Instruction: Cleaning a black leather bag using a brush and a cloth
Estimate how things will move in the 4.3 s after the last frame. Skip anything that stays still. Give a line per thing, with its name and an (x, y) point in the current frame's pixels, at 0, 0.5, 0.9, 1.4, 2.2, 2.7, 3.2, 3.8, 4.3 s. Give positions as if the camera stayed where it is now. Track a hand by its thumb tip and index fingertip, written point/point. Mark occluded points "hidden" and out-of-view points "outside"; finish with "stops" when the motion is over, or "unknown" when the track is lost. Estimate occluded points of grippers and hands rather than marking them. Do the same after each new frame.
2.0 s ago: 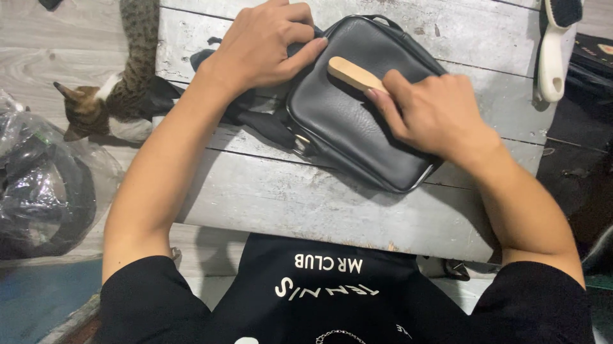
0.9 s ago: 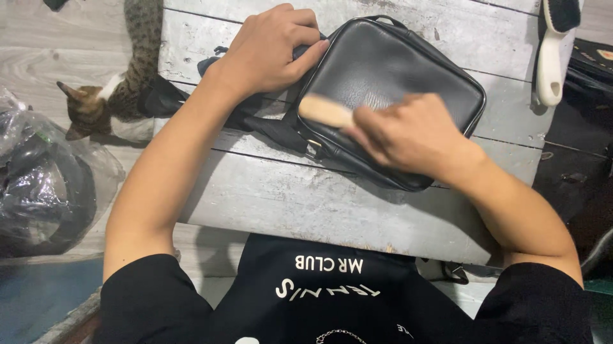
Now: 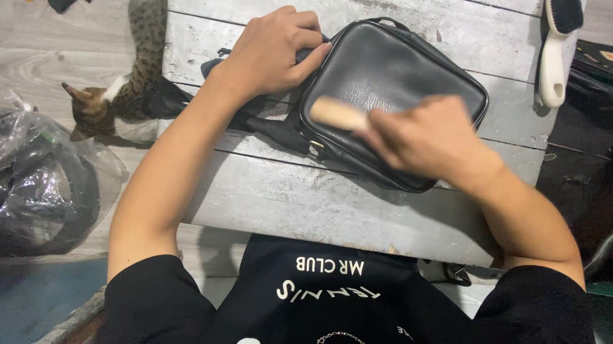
black leather bag: (392, 105) (391, 105) (392, 105) (392, 105) (375, 84) stops
wooden-handled brush: (352, 119) (400, 67) (407, 68) (412, 70) (425, 59) (420, 88) (417, 139) (463, 90) (396, 83)
dark gray cloth: (302, 57) (302, 58) (302, 58) (304, 57) (289, 36) stops
left hand: (329, 47)/(310, 57) (329, 47)/(311, 58) (332, 50)/(309, 58) (331, 58)/(306, 58) (314, 37)/(288, 37) (312, 32)/(285, 31) (312, 29)/(289, 27) (312, 29)/(289, 28) (311, 28)/(284, 31)
right hand: (366, 123)/(397, 123) (399, 87)/(430, 93) (408, 79)/(441, 88) (407, 91)/(438, 99) (421, 78)/(453, 88) (418, 108)/(448, 112) (430, 160)/(461, 157) (453, 118)/(487, 120) (394, 99)/(425, 106)

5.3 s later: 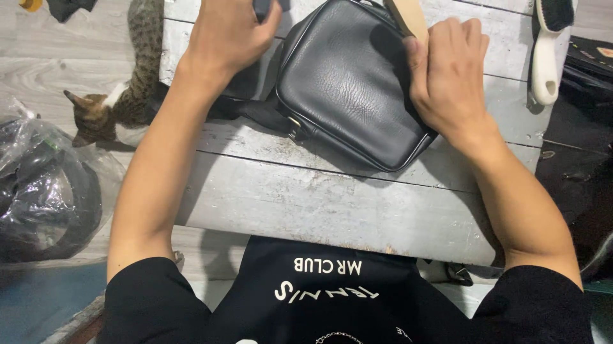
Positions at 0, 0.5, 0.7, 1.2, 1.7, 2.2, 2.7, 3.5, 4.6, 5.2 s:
black leather bag: (366, 84) (367, 88) (364, 88) (360, 88) (359, 82) (372, 82) (349, 103) (351, 82) stops
wooden-handled brush: (412, 21) (406, 26) (406, 34) (426, 39) (435, 36) (463, 7) (406, 20) (418, 14) (425, 17) (424, 16)
dark gray cloth: (263, 11) (345, 54) (311, 91) (389, 126) (416, 146) (290, 38) (260, 63) (265, 32) (260, 40) (260, 41)
left hand: (278, 4)/(253, 19) (342, 66)/(343, 40) (313, 99)/(307, 87) (384, 131)/(397, 118) (405, 136)/(424, 132) (299, 34)/(291, 18) (276, 57)/(273, 46) (289, 40)/(279, 11) (286, 39)/(281, 32) (289, 39)/(280, 32)
right hand: (411, 41)/(433, 51) (394, 53)/(425, 46) (393, 52)/(424, 49) (403, 51)/(416, 30) (406, 46)/(426, 48) (447, 3)/(432, 31) (390, 73)/(423, 61) (398, 55)/(433, 51) (404, 55)/(439, 52) (402, 57)/(439, 52)

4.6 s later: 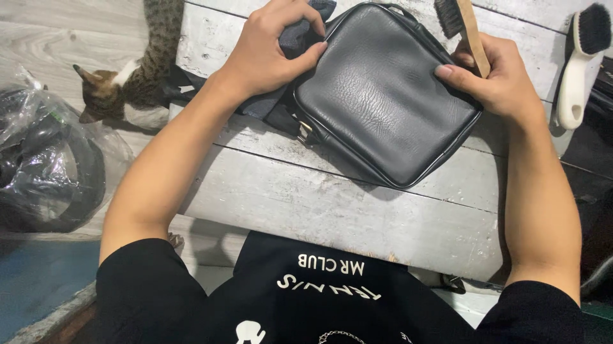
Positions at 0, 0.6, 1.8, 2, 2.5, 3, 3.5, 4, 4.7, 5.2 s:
black leather bag: (386, 95) (387, 94) (386, 95) (387, 96) (387, 95) (387, 96) (393, 92) (395, 91) (402, 100) (402, 99)
wooden-handled brush: (468, 32) (468, 32) (467, 32) (469, 32) (467, 32) (467, 33) (497, 25) (473, 27) (382, 89) (408, 54)
dark gray cloth: (295, 43) (295, 44) (294, 43) (294, 43) (296, 43) (295, 43) (296, 46) (297, 50) (305, 59) (305, 58)
left hand: (322, 43)/(318, 36) (326, 45)/(317, 36) (324, 50)/(316, 37) (324, 49)/(317, 38) (324, 51)/(317, 36) (324, 50)/(318, 36) (321, 55)/(320, 40) (322, 58)/(322, 41) (328, 67)/(331, 49) (329, 66)/(331, 50)
right hand: (440, 70)/(478, 71) (438, 71)/(478, 71) (438, 72)/(477, 72) (438, 72)/(482, 70) (438, 72)/(480, 73) (434, 82)/(478, 74) (445, 71)/(498, 60) (475, 47)/(491, 66) (397, 98)/(409, 104) (413, 70)/(423, 52)

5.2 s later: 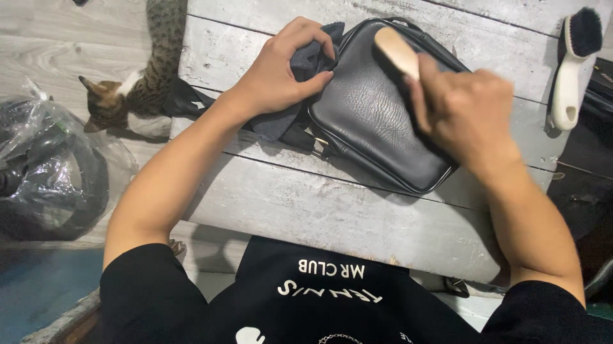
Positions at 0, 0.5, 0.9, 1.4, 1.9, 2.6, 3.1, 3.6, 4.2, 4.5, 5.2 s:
wooden-handled brush: (405, 61) (361, 104) (365, 87) (372, 72) (355, 120) (361, 116) (369, 119) (376, 107) (417, 62) (388, 102) (380, 105)
right hand: (410, 76)/(419, 59) (366, 117)/(369, 100) (376, 99)/(380, 93) (383, 88)/(389, 72) (363, 138)/(361, 120) (374, 132)/(374, 119) (381, 130)/(380, 127) (389, 116)/(402, 123) (420, 74)/(434, 70) (395, 119)/(401, 111) (389, 121)/(391, 102)

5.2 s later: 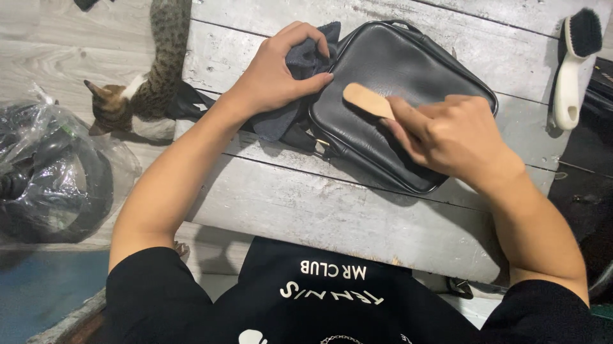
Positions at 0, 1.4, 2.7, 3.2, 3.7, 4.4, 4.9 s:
wooden-handled brush: (380, 107) (397, 66) (391, 64) (383, 94) (382, 149) (402, 139) (420, 117)
right hand: (390, 123)/(391, 104) (400, 79)/(415, 70) (393, 84)/(404, 74) (392, 104)/(400, 95) (401, 152)/(402, 136) (421, 145)/(423, 129) (430, 130)/(433, 118)

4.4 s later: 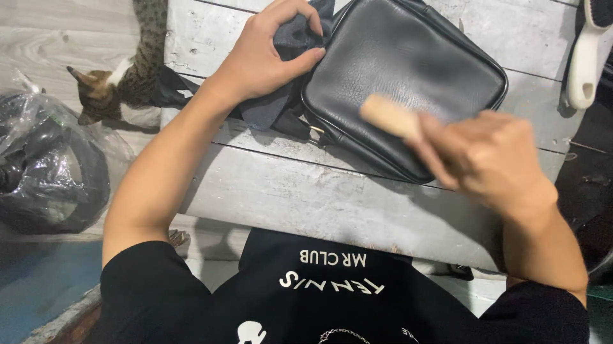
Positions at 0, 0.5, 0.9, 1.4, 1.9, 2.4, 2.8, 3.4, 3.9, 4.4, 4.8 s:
wooden-handled brush: (402, 123) (423, 98) (430, 88) (447, 68) (431, 75) (398, 116) (407, 112) (404, 121) (446, 97) (461, 110) (440, 138)
right hand: (423, 129)/(426, 112) (433, 114)/(437, 100) (437, 104)/(441, 95) (453, 80)/(460, 71) (437, 92)/(445, 78) (414, 117)/(418, 102) (423, 121)/(422, 108) (428, 128)/(425, 115) (455, 117)/(454, 99) (474, 122)/(490, 124) (458, 152)/(472, 136)

